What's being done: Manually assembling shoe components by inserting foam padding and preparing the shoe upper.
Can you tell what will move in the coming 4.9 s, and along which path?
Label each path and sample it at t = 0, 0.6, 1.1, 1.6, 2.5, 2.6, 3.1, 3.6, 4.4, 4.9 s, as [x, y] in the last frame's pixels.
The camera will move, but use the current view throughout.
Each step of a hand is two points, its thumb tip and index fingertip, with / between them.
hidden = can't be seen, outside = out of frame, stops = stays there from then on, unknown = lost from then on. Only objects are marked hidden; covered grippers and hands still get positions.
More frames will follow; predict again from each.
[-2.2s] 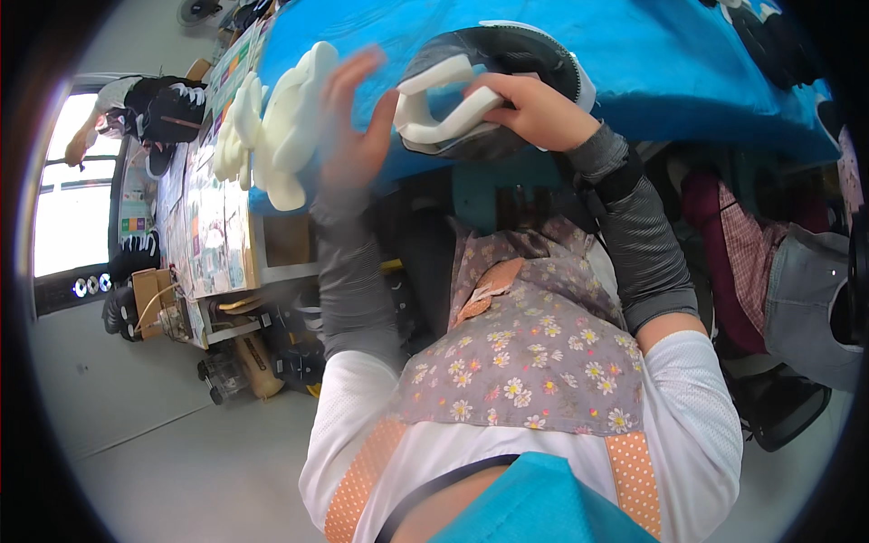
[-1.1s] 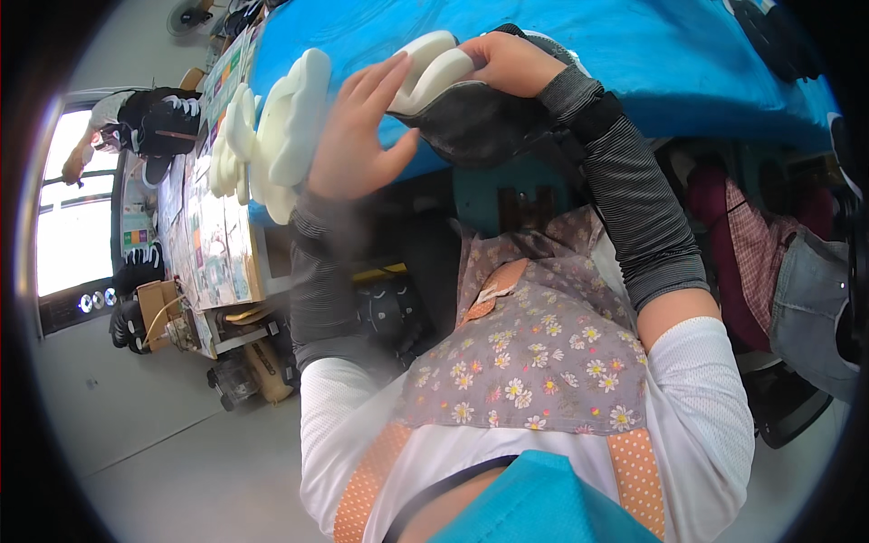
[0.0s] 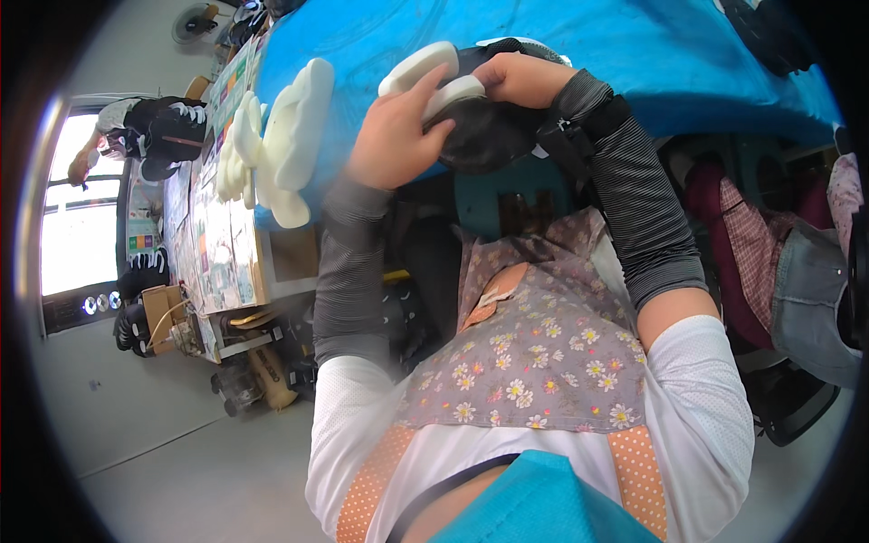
black boot upper: [496, 119] [513, 106] [492, 89] [490, 138] [442, 137] [436, 137] [453, 178] [484, 163] [475, 140] [516, 230]
white foam padding: [432, 79] [431, 68] [427, 111] [446, 208] hidden hidden hidden hidden [439, 201] [526, 328]
left hand: [451, 121]/[448, 73] [490, 91]/[478, 82] [492, 133]/[477, 124] [499, 180]/[490, 149] [472, 190]/[455, 168] [464, 182]/[436, 162] [452, 234]/[397, 165] [430, 225]/[422, 179] [292, 243]/[330, 219] [414, 226]/[427, 184]
right hand: [485, 96]/[462, 97] [481, 75]/[465, 72] [539, 76]/[541, 50] [488, 126]/[505, 120] [456, 320]/[468, 305] [462, 317]/[454, 305] [552, 137]/[565, 90] [590, 133]/[602, 99] [651, 149]/[684, 101] [683, 186]/[705, 107]

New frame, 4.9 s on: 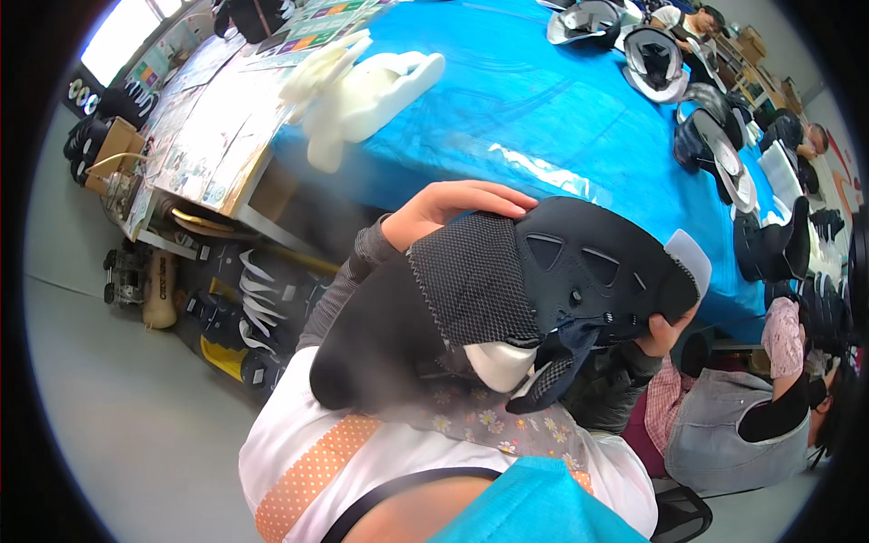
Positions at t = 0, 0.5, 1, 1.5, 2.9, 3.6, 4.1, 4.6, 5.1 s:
black boot upper: [532, 285] [563, 231] [552, 236] [549, 256] [571, 225] [575, 265] [535, 263] [508, 264] [518, 272]
white foam padding: [500, 364] [518, 256] [510, 273] [519, 303] [514, 211] [527, 257] [502, 275] hidden hidden
left hand: [492, 234]/[521, 212] [449, 188]/[453, 177] [450, 217]/[451, 193] [468, 275]/[475, 242] [490, 251]/[546, 270] [515, 303]/[568, 316] [514, 338]/[561, 326] [503, 285]/[495, 256] [525, 259]/[520, 241]
right hand: [648, 315]/[687, 272] [652, 278]/[673, 254] [651, 295]/[677, 267] [664, 309]/[689, 279] [592, 260]/[611, 247] [535, 308]/[540, 272] [559, 298]/[565, 283] [531, 278]/[536, 260] [531, 271]/[538, 263]

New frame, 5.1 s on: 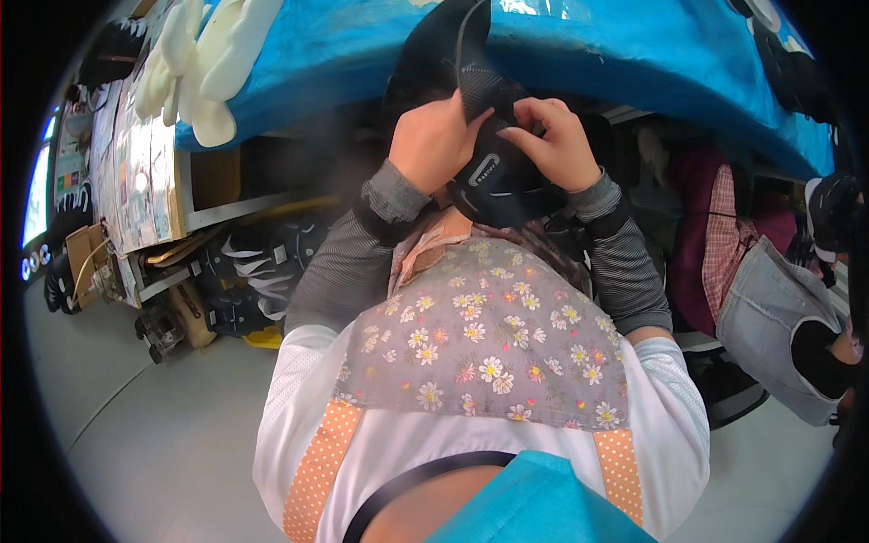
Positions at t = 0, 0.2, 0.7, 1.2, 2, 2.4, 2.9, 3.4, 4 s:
left hand: [491, 118]/[476, 96] [484, 102]/[470, 78] [484, 101]/[477, 83] [482, 104]/[475, 84] [485, 110]/[478, 93] [489, 108]/[474, 87] [495, 93]/[488, 73] [492, 92]/[476, 79] [500, 89]/[493, 73]
right hand: [508, 128]/[514, 114] [499, 113]/[508, 114] [493, 104]/[503, 112] [489, 106]/[500, 115] [492, 108]/[503, 118] [493, 107]/[504, 119] [504, 88]/[507, 100] stops

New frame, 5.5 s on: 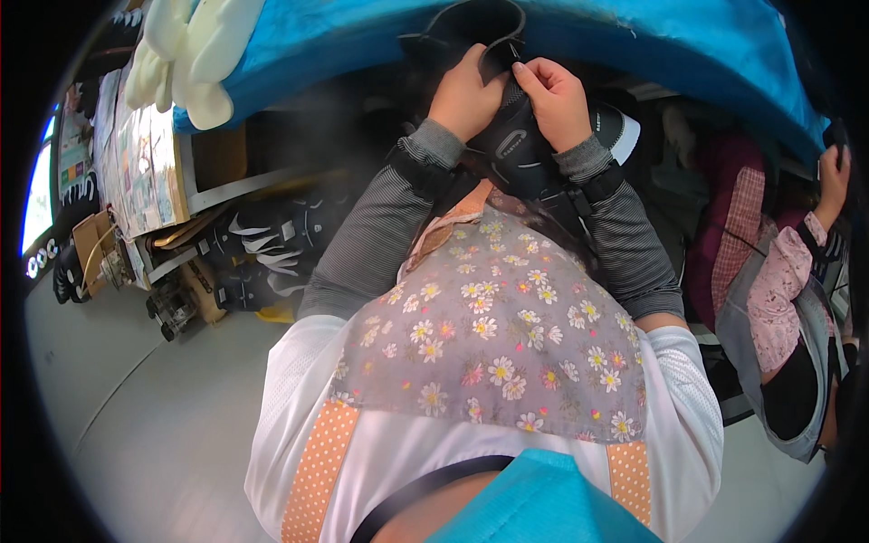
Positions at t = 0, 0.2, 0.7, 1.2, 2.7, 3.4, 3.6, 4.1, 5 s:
black boot upper: [513, 119] [511, 118] [508, 119] [506, 123] [510, 115] [510, 109] [503, 109] [493, 105] [494, 113]
left hand: [507, 70]/[494, 55] [507, 73]/[489, 57] [501, 72]/[493, 55] [497, 81]/[483, 65] [505, 69]/[494, 49] [465, 60]/[474, 57] [447, 84]/[454, 80] [454, 118]/[438, 121] [437, 133]/[441, 126]
right hand: [516, 65]/[516, 79] [517, 67]/[518, 82] [504, 70]/[512, 78] [505, 77]/[511, 88] [515, 58]/[519, 75] [581, 166]/[575, 191] [542, 170]/[532, 152] [541, 151]/[522, 124] [541, 154]/[522, 129]

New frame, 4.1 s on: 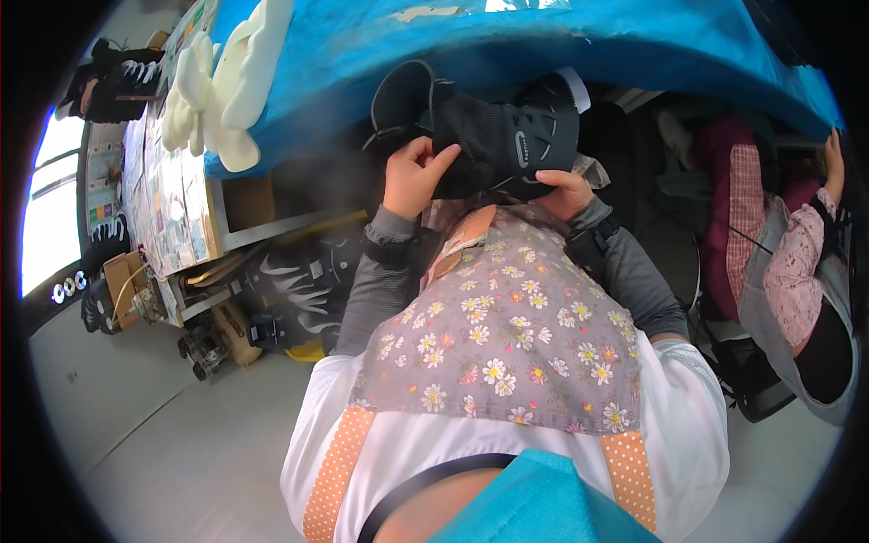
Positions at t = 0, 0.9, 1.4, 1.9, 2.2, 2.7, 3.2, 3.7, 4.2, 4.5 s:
black boot upper: [489, 133] [489, 140] [489, 139] [501, 127] [490, 134] [481, 138] [494, 144] [503, 134] stops
white foam padding: hidden [440, 135] [437, 124] [435, 111] [433, 104] hidden hidden hidden hidden hidden
left hand: [455, 150]/[442, 154] [440, 164]/[443, 157] [458, 155]/[455, 155] [475, 99]/[462, 108] [464, 103]/[445, 119] [467, 67]/[440, 84] [494, 85]/[463, 98] [505, 80]/[476, 92] [499, 90]/[485, 100] [500, 82]/[475, 98]
right hand: [539, 169]/[519, 147] [539, 172]/[519, 152] [543, 171]/[519, 150] [537, 173]/[517, 155] [518, 172]/[491, 157] [542, 165]/[508, 150] [527, 169]/[501, 162] [549, 154]/[521, 144] [543, 153]/[520, 142] [544, 156]/[519, 150]

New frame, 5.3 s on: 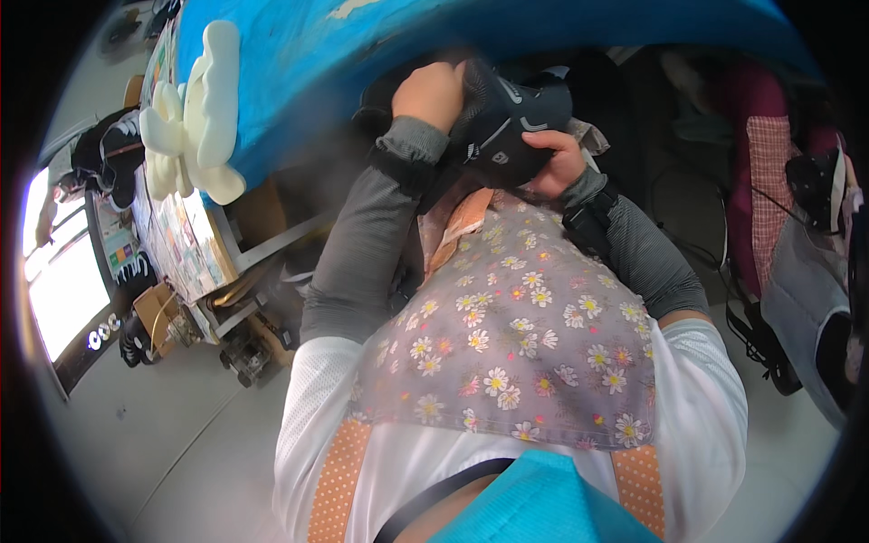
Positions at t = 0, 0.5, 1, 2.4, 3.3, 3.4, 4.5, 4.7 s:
left hand: [465, 65]/[448, 82] [464, 64]/[448, 78] [464, 61]/[450, 76] [460, 73]/[449, 80] [458, 68]/[454, 59] [461, 68]/[455, 64] [468, 61]/[455, 78] [462, 61]/[455, 69]
right hand: [526, 130]/[498, 127] [529, 126]/[497, 124] [531, 127]/[500, 127] [536, 134]/[512, 117] [534, 128]/[510, 121] [535, 130]/[510, 122] [541, 126]/[510, 113] [531, 136]/[505, 116]

